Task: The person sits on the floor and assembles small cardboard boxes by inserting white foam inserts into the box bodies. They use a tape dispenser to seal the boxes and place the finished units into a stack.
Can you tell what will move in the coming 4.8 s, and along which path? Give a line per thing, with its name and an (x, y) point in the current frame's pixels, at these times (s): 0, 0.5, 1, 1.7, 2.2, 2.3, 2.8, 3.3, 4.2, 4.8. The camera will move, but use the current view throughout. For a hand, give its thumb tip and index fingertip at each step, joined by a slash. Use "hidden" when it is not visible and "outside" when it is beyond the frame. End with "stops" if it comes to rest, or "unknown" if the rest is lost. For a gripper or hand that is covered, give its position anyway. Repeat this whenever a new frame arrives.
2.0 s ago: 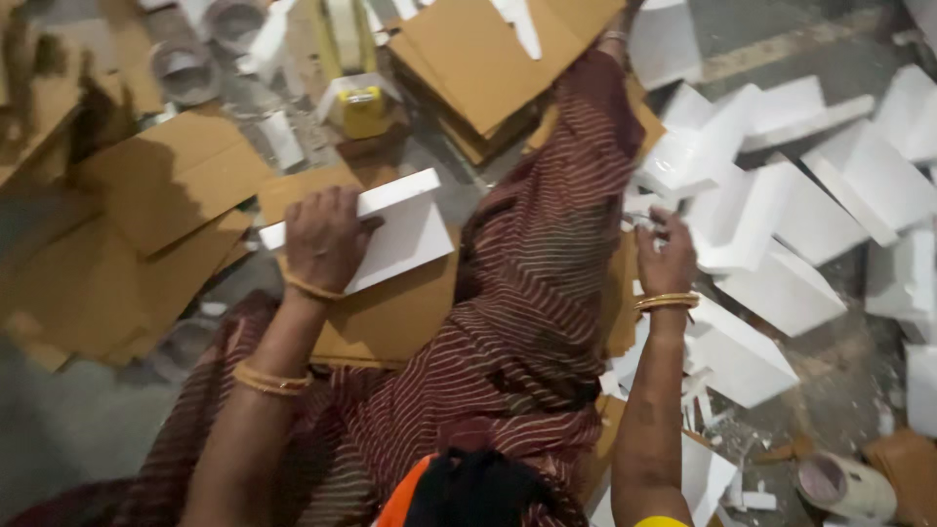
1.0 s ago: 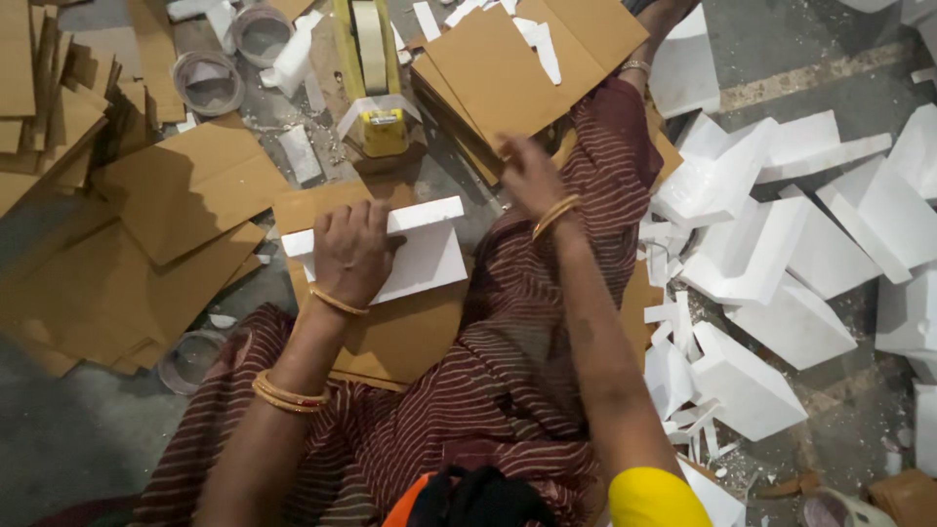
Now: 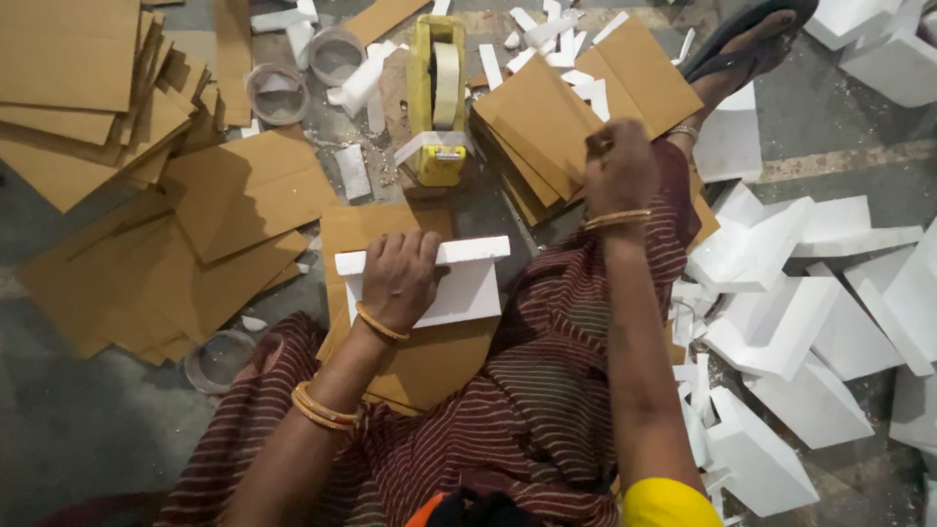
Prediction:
white L-shaped foam insert: (439, 275) (439, 274) (437, 249) (437, 243) (443, 252) (443, 248) (440, 236) (442, 231) (426, 242) (424, 241)
folded brown cardboard sheet: (542, 120) (558, 192) (443, 312) (432, 308) (444, 297) (444, 294) (446, 275) (448, 272) (420, 286) (416, 289)
left hand: (446, 269)/(434, 243) (447, 266)/(435, 244) (442, 256)/(429, 234) (437, 292)/(435, 235) (445, 272)/(439, 240) (443, 270)/(435, 236) (429, 260)/(426, 232) (424, 242)/(427, 228) (364, 274)/(358, 240) (384, 271)/(356, 244)
right hand: (597, 151)/(605, 136) (616, 231)/(625, 206) (500, 302)/(488, 276) (461, 289)/(470, 260) (440, 333)/(421, 298) (418, 338)/(419, 295) (393, 332)/(409, 288) (391, 326)/(406, 270) (466, 254)/(488, 224) (461, 275)/(494, 211)

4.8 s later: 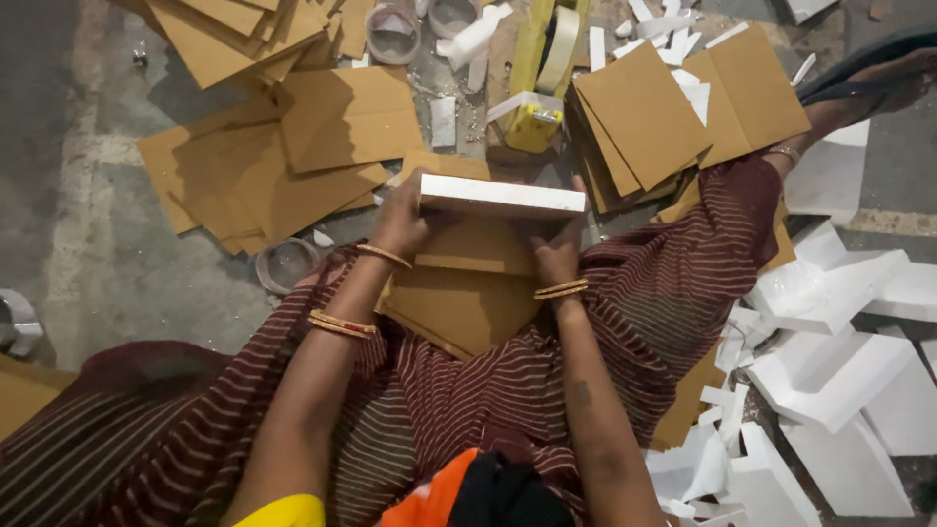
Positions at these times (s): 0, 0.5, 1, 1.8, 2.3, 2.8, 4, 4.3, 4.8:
white L-shaped foam insert: (502, 196) (505, 192) (491, 165) (487, 159) (490, 161) (494, 160) (496, 199) (492, 201) (520, 197)
folded brown cardboard sheet: (483, 242) (487, 238) (480, 215) (485, 207) (479, 214) (485, 212) (485, 239) (487, 240) (503, 237)
left hand: (460, 215)/(440, 183) (455, 212)/(443, 184) (493, 188)/(488, 140) (490, 168)/(499, 130) (495, 165)/(500, 150) (497, 170)/(501, 155) (493, 206)/(508, 178) (491, 212)/(504, 183) (457, 190)/(476, 169)
right hand: (527, 240)/(576, 182) (525, 226)/(567, 186) (502, 191)/(533, 156) (563, 99)/(558, 109) (528, 212)/(528, 204) (540, 206)/(541, 214) (528, 192)/(519, 179) (546, 190)/(552, 168) (586, 233)/(586, 199)

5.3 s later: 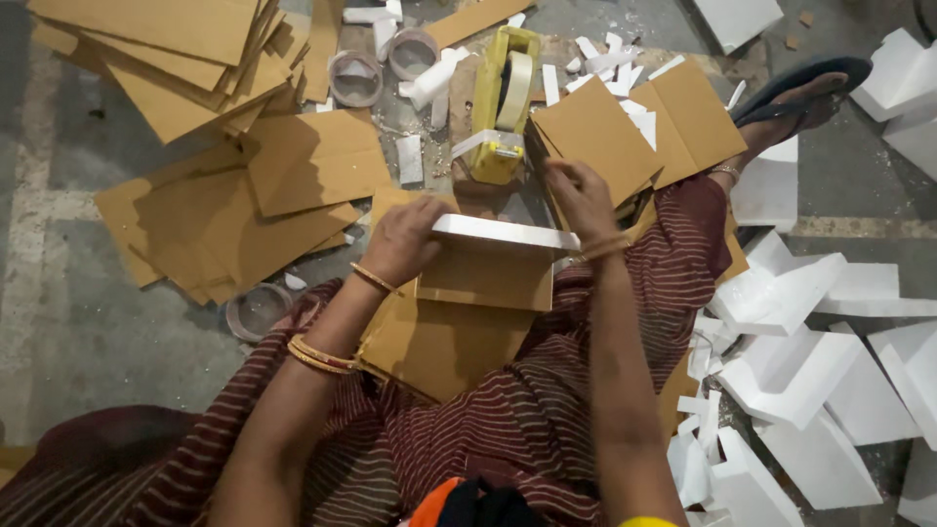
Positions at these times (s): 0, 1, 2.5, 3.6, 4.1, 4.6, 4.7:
white L-shaped foam insert: (501, 231) (529, 221) (520, 218) (519, 215) (513, 243) stops
folded brown cardboard sheet: (490, 274) (522, 264) (512, 264) (507, 262) (505, 282) stops
left hand: (434, 241)/(445, 213) (473, 230)/(480, 199) (457, 221)/(471, 201) (463, 232)/(469, 197) (454, 265)/(462, 232) (458, 265)/(463, 212) (461, 262)/(470, 208)
right hand: (553, 175)/(549, 167) (484, 244)/(482, 240) (491, 174)/(492, 186) (500, 165)/(500, 178) (480, 207)/(483, 215) (485, 199)/(484, 203) (487, 199)/(486, 203)

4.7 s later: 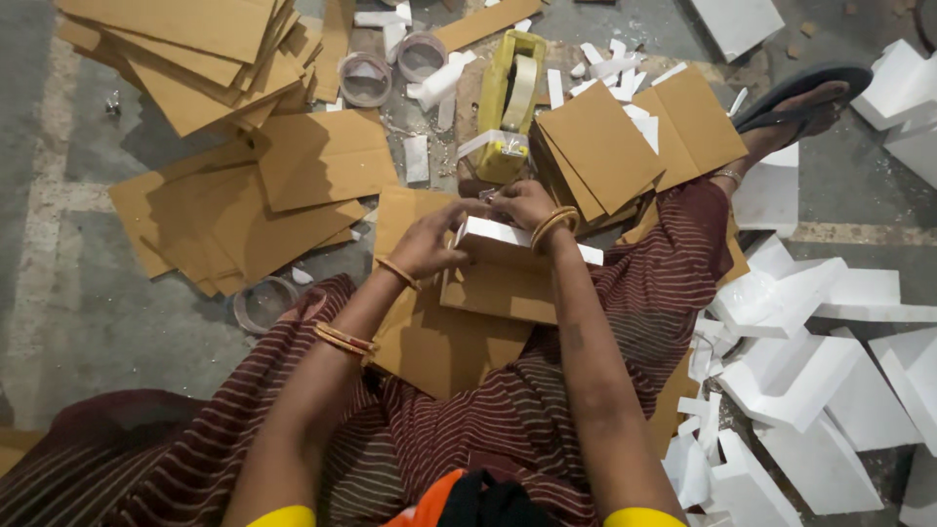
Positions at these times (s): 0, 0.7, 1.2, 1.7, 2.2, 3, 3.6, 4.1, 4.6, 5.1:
white L-shaped foam insert: (520, 239) (522, 235) (519, 259) (517, 266) (516, 250) (533, 190) (518, 214) (513, 219) (514, 220) (489, 181)
folded brown cardboard sheet: (508, 281) (507, 282) (504, 298) (502, 305) (504, 293) (525, 248) (521, 232) (513, 229) (511, 228) (493, 241)
left hand: (467, 261)/(477, 208) (485, 253)/(496, 220) (465, 263)/(474, 244) (459, 275)/(465, 247) (485, 258)/(488, 202) (493, 231)/(450, 180) (505, 257)/(449, 198) (486, 241)/(468, 214) (460, 219)/(441, 214) (459, 228)/(452, 187)
right hand: (493, 201)/(492, 205) (492, 196)/(490, 203) (493, 210)/(494, 206) (539, 295)/(545, 260) (536, 278)/(538, 243) (581, 265)/(603, 263) (556, 271)/(577, 262) (551, 272)/(573, 260) (558, 280)/(572, 259) (508, 316)/(511, 297)

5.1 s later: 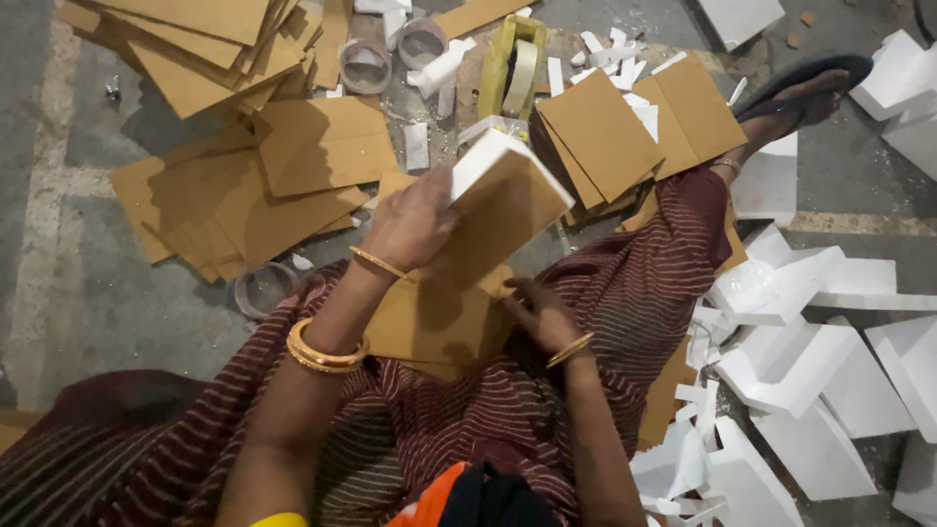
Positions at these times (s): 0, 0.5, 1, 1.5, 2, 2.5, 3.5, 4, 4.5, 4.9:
white L-shaped foam insert: (486, 161) (473, 199) (467, 199) (475, 198) (477, 200) (471, 199) (491, 239) (530, 220) (527, 217) (537, 215)
folded brown cardboard sheet: (490, 222) (469, 244) (463, 246) (465, 247) (466, 248) (463, 249) (478, 279) (514, 262) (513, 262) (522, 257)
left hand: (456, 209)/(449, 168) (462, 208)/(470, 184) (463, 208)/(470, 188) (467, 208)/(471, 189) (463, 212)/(471, 187) (466, 210)/(470, 191) (471, 237)/(490, 213) (466, 224)/(473, 197) (482, 219)/(486, 195) (478, 222)/(487, 189)
right hand: (505, 299)/(508, 281) (549, 162)/(543, 160) (528, 185)/(524, 184) (508, 228)/(507, 232) (533, 228)/(538, 207) (505, 179)/(498, 179) (539, 270)/(537, 235) (605, 208)/(591, 184) (518, 173)/(516, 177) (495, 235)/(491, 232)

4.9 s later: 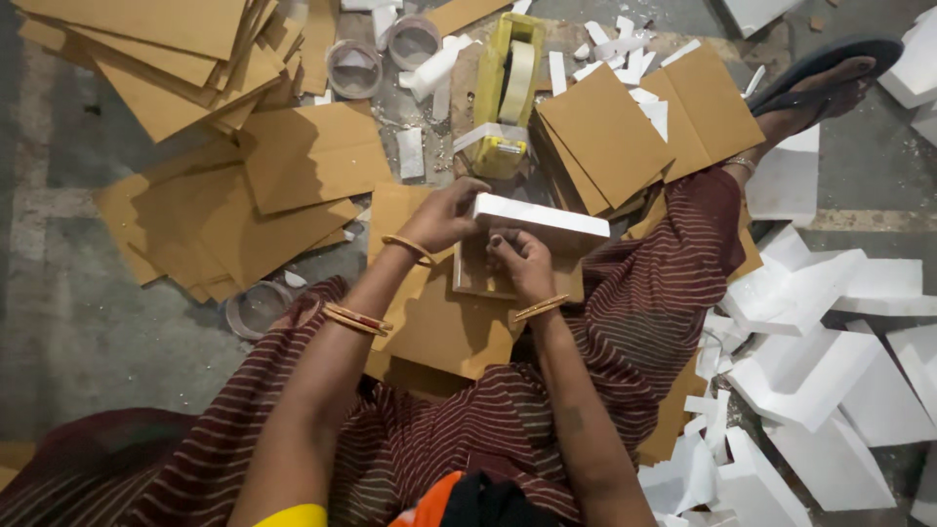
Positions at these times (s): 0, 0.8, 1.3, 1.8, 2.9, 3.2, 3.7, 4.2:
white L-shaped foam insert: (539, 217) (531, 210) (533, 216) (533, 258) (527, 260) (558, 225) (338, 92) hidden
folded brown cardboard sheet: (524, 261) (514, 258) (514, 264) (523, 298) (526, 304) (550, 272) (429, 96) hidden
left hand: (478, 225)/(487, 191) (477, 225)/(483, 193) (470, 217)/(479, 200) (476, 269)/(480, 241) (477, 286)/(476, 253) (481, 265)/(477, 236) (456, 258)/(446, 236) (430, 257)/(405, 224)
right hand: (496, 238)/(492, 234) (526, 208)/(525, 205) (510, 183)/(513, 179) (501, 230)/(501, 229) (527, 277)/(539, 226) (617, 272)/(626, 247) (515, 233)/(535, 217) (495, 257)/(522, 222)

